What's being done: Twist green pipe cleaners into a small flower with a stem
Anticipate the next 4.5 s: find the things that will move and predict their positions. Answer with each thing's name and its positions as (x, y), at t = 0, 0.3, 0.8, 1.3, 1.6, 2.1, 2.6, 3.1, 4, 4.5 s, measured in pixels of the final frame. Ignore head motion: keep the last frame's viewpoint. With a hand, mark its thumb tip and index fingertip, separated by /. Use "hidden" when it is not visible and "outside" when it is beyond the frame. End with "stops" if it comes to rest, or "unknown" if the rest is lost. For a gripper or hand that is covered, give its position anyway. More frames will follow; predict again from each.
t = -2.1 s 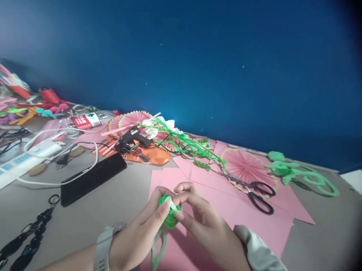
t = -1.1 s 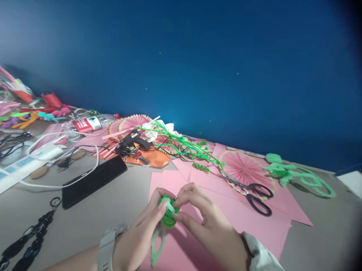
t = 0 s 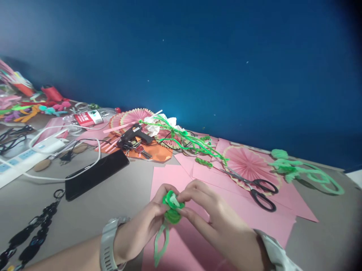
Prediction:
green pipe cleaner flower with stem: (173, 207) (174, 213) (173, 213) (174, 211) (176, 210) (174, 206) (176, 213) (178, 206) (179, 203) (180, 206)
left hand: (172, 206)/(175, 204) (177, 211)/(179, 209) (173, 208)/(177, 208) (174, 208)/(176, 209) (176, 206)/(181, 209) (174, 207)/(180, 197) (176, 201)/(180, 212) (184, 195)/(187, 209) (175, 193)/(185, 212) (176, 193)/(181, 214)
right hand: (184, 207)/(177, 206) (183, 214)/(180, 214) (176, 209)/(177, 209) (178, 208)/(179, 209) (175, 216)/(181, 212) (184, 207)/(186, 214) (184, 201)/(195, 220) (183, 198)/(175, 192) (177, 211)/(178, 192) (182, 211)/(174, 187)

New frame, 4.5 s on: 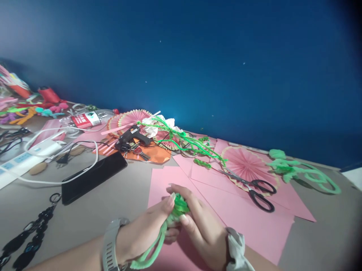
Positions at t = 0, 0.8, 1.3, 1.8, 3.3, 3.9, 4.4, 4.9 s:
green pipe cleaner flower with stem: (178, 208) (180, 201) (180, 183) (180, 181) (183, 191) (183, 191) (180, 178) (175, 173)
left hand: (174, 194)/(180, 215) (172, 188)/(185, 215) (177, 197)/(180, 202) (177, 199)/(178, 202) (178, 202)/(183, 206) (178, 201)/(181, 210) (173, 189)/(176, 188) (173, 186)/(176, 188)
right hand: (180, 213)/(172, 188) (176, 210)/(177, 183) (189, 187)/(184, 176) (175, 200)/(176, 209) (181, 199)/(178, 178) (181, 198)/(178, 176) (180, 193)/(183, 189) (179, 197)/(179, 203)

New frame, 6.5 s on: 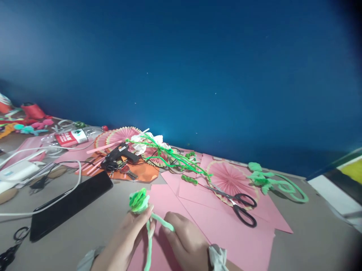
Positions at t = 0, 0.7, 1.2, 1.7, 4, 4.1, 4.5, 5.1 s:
green pipe cleaner flower with stem: (140, 202) (141, 197) (146, 205) (144, 203) (158, 225) (160, 227) (161, 238) (171, 249)
left hand: (154, 205)/(151, 220) (154, 199)/(141, 219) (154, 210)/(151, 217) (155, 207)/(147, 226) unknown
right hand: (166, 226)/(165, 236) (158, 237)/(171, 259) (169, 222)/(162, 224) (158, 235)/(167, 251) (166, 232)/(160, 216) (164, 232)/(159, 221) (166, 245)/(158, 221) outside/(151, 234)

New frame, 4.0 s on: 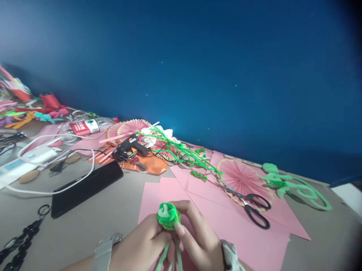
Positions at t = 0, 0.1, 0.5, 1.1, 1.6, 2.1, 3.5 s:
green pipe cleaner flower with stem: (168, 216) (169, 217) (171, 229) (182, 240) (178, 227) (180, 236) (191, 238)
right hand: (176, 224)/(170, 207) (174, 223)/(169, 212) (178, 236)/(168, 212) (189, 270)/(162, 224) (182, 245)/(171, 192) (182, 230)/(171, 233) (178, 235)/(182, 245)

